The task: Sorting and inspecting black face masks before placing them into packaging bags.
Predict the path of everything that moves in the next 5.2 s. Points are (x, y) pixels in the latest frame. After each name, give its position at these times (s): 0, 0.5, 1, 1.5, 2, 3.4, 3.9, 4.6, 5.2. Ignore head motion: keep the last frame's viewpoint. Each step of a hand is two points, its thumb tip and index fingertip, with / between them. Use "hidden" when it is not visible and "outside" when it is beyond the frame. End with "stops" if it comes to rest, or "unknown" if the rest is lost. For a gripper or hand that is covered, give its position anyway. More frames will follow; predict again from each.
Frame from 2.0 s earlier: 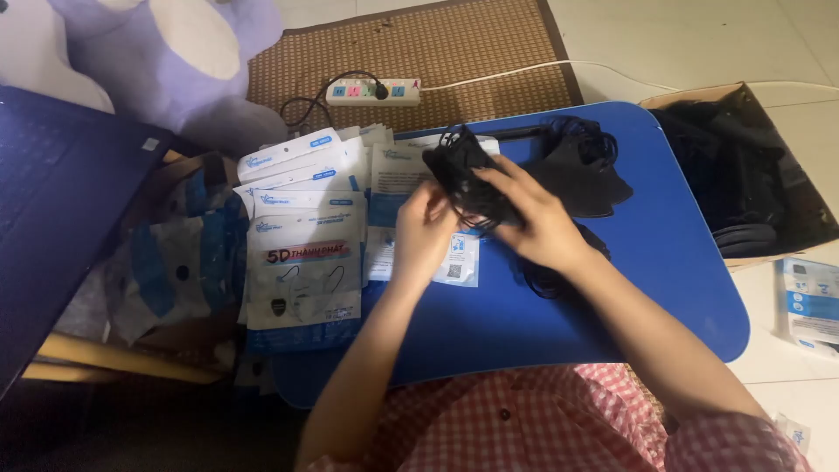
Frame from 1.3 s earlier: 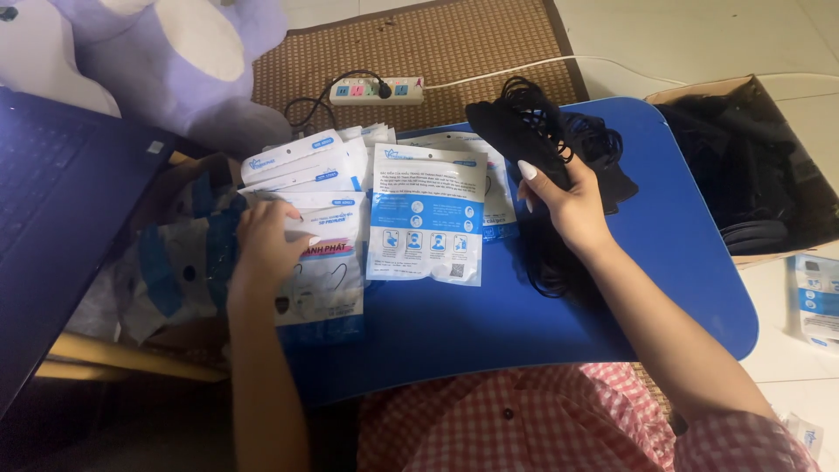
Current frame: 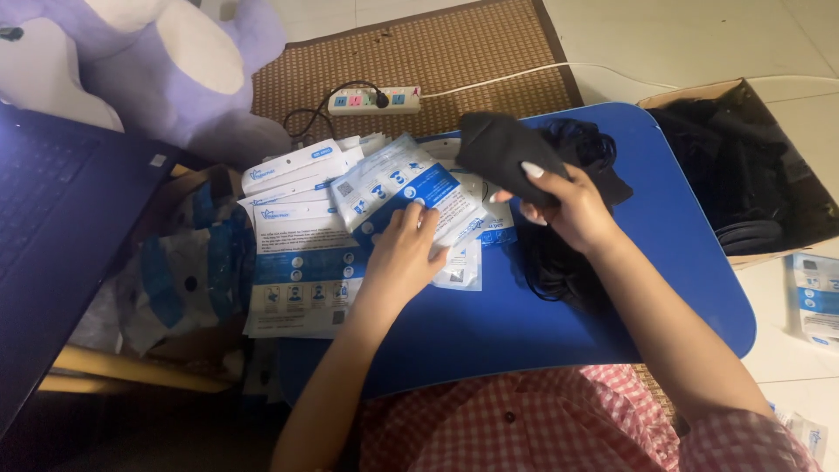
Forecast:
bundle of black face masks: (511, 155) (484, 208) (488, 208) (494, 202) hidden hidden hidden hidden hidden
white and blue mask packaging bag: (404, 197) (382, 194) (391, 173) (409, 164) (470, 133) (471, 201) (471, 235) stops
stack of folded black face masks: (590, 164) (590, 164) (590, 164) (590, 164) (590, 164) (590, 164) (550, 165) (576, 127) (506, 150)
left hand: (442, 251)/(432, 222) (426, 225)/(427, 221) (435, 206)/(434, 201) (464, 204)/(466, 197) (526, 233)/(516, 203) (473, 198)/(489, 164) (461, 203)/(474, 176) (477, 208)/(493, 186) (472, 196)/(482, 174)
right hand: (525, 164)/(524, 177) (497, 214)/(508, 224) (498, 218)/(502, 222) (493, 208)/(491, 212) (510, 202)/(507, 206) (537, 221)/(536, 153) (567, 173)/(562, 160) (626, 110)/(610, 114) (555, 153)/(549, 151)

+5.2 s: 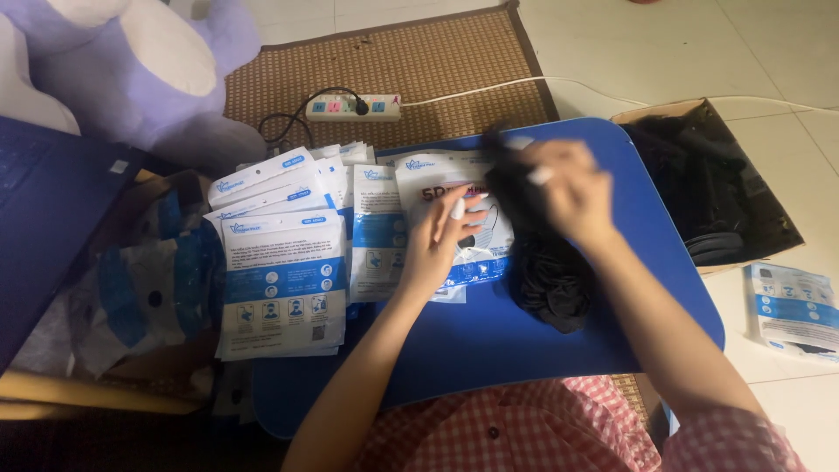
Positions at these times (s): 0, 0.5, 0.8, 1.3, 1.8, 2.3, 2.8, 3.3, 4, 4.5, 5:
stack of folded black face masks: (514, 181) (444, 190) (430, 195) hidden hidden hidden (457, 207) (455, 217) (431, 186) (364, 189) (379, 191)
left hand: (458, 209)/(467, 187) (426, 192)/(427, 179) (428, 191)/(429, 176) (464, 205)/(449, 175) (469, 212)/(449, 178) (470, 208)/(445, 179) (440, 205)/(434, 188) (423, 198)/(407, 165) (432, 201)/(416, 201) (335, 181)/(324, 181) (341, 183)/(333, 180)
right hand: (540, 168)/(533, 166) (476, 222)/(476, 170) (459, 243)/(459, 180) (469, 232)/(463, 179) (472, 232)/(466, 182) (474, 228)/(466, 182) (516, 185)/(502, 170) (611, 146)/(609, 121) (461, 240)/(439, 233) (454, 240)/(455, 191) (465, 216)/(462, 190)

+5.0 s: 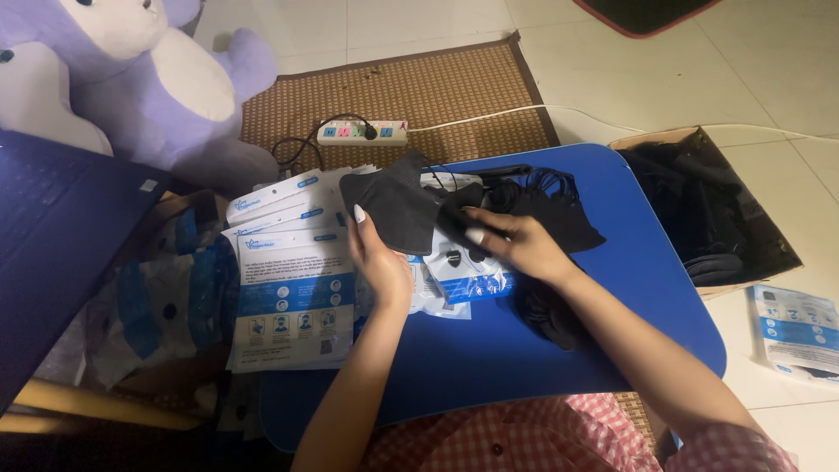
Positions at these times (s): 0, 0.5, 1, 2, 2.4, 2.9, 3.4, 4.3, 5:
stack of folded black face masks: (393, 206) (405, 208) (435, 206) (389, 196) (440, 202) (431, 204) (428, 205) (432, 208) (448, 205)
left hand: (354, 202)/(345, 200) (373, 210)/(361, 216) (404, 213)/(398, 189) (379, 206)/(364, 186) (421, 217)/(418, 199) (427, 219)/(426, 206) (423, 215)/(424, 203) (426, 216)/(423, 201) (439, 223)/(438, 210)
right hand: (469, 234)/(467, 210) (552, 178)/(555, 165) (473, 244)/(454, 232) (507, 209)/(508, 209) (491, 231)/(481, 203) (494, 210)/(492, 190) (543, 192)/(541, 176) (521, 193)/(501, 222) (501, 208)/(493, 220)

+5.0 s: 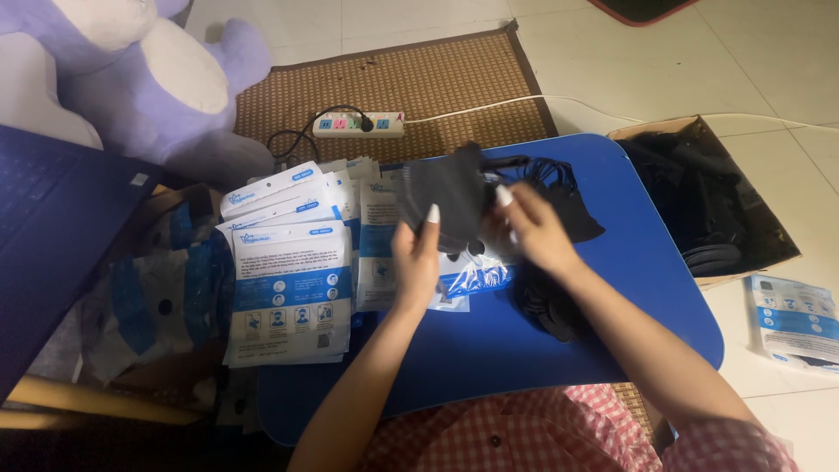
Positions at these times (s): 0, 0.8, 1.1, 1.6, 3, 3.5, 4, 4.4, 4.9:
stack of folded black face masks: (443, 197) (430, 195) (430, 196) (430, 197) (455, 206) (461, 203) (453, 203) (432, 200) (430, 201)
loose pile of black face masks: (551, 302) (551, 302) (551, 302) (551, 302) (551, 302) (551, 302) (551, 302) (551, 302) (561, 256)
left hand: (435, 215)/(433, 203) (420, 211)/(421, 198) (419, 206)/(424, 198) (420, 208)/(423, 199) (437, 216)/(439, 192) (438, 216)/(442, 194) (430, 211)/(438, 188) (418, 201)/(415, 187) (417, 201)/(413, 186)
right hand: (497, 200)/(489, 212) (534, 216)/(563, 171) (548, 223)/(548, 186) (572, 159)/(556, 170) (493, 218)/(478, 221) (504, 212)/(495, 229) (493, 226)/(476, 196) (510, 251)/(502, 201) (564, 288)/(564, 232)

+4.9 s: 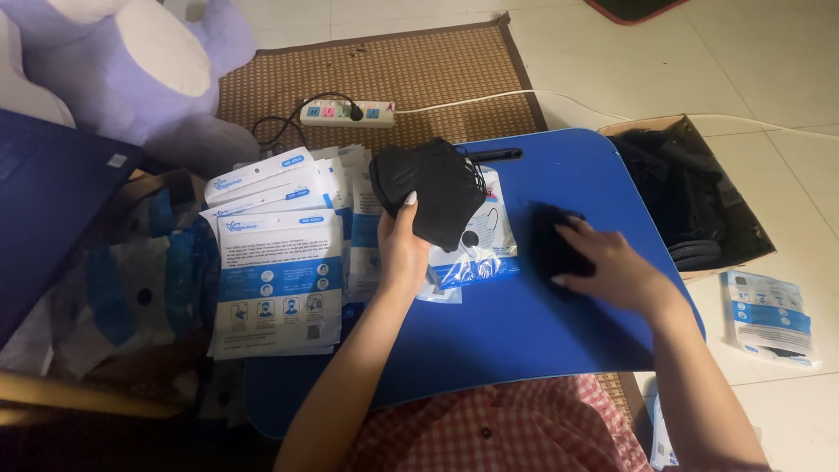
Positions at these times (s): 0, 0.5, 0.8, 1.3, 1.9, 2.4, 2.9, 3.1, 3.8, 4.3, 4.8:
stack of folded black face masks: (427, 191) (428, 191) (426, 193) (431, 193) (437, 200) (460, 197) (424, 191) (428, 191) (432, 193) (437, 194) (450, 188)
loose pile of black face masks: (561, 249) (579, 194) (573, 199) (590, 206) stops
left hand: (415, 191)/(409, 177) (412, 197)/(412, 180) (414, 198)/(414, 181) (416, 199)/(415, 184) (437, 199)/(432, 178) (425, 192)/(432, 173) (419, 188)/(409, 176) (425, 190)/(414, 175) (429, 190)/(415, 172) (436, 191)/(423, 175) (418, 181)/(426, 166)
right hand: (558, 282)/(558, 226) (613, 158)/(615, 175) (629, 141)/(603, 136) (718, 68)/(692, 42) (541, 121)/(515, 126) (530, 135)/(511, 124) (519, 225)/(526, 195) (513, 294)/(533, 248) (550, 273)/(549, 261) (598, 190)/(595, 180) (530, 150)/(533, 150)

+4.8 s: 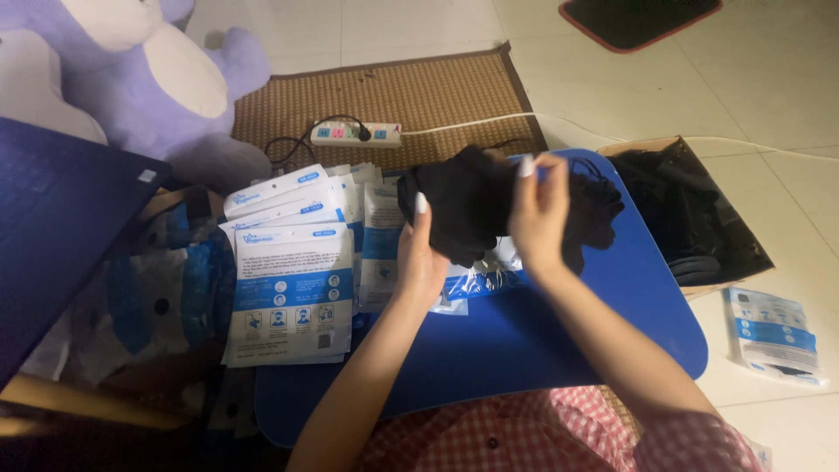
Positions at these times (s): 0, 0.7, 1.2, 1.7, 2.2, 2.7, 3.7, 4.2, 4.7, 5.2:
stack of folded black face masks: (456, 203) (441, 194) (442, 196) (421, 180) (414, 179) (445, 188) (464, 199) (435, 194) (445, 188) (451, 194)
left hand: (426, 196)/(433, 183) (451, 210)/(427, 177) (446, 212)/(431, 195) (412, 190)/(412, 183) (406, 178)/(396, 171) (436, 197)/(422, 178) (447, 203)/(428, 173) (419, 192)/(408, 181) (442, 199)/(435, 181) (436, 216)/(439, 192)
right hand: (531, 168)/(534, 168) (411, 228)/(436, 156) (407, 223)/(421, 171) (429, 242)/(413, 230) (464, 219)/(477, 191) (462, 215)/(461, 222) (462, 214)/(465, 196) (501, 189)/(488, 196) (450, 237)/(448, 196) (449, 240)/(458, 190)

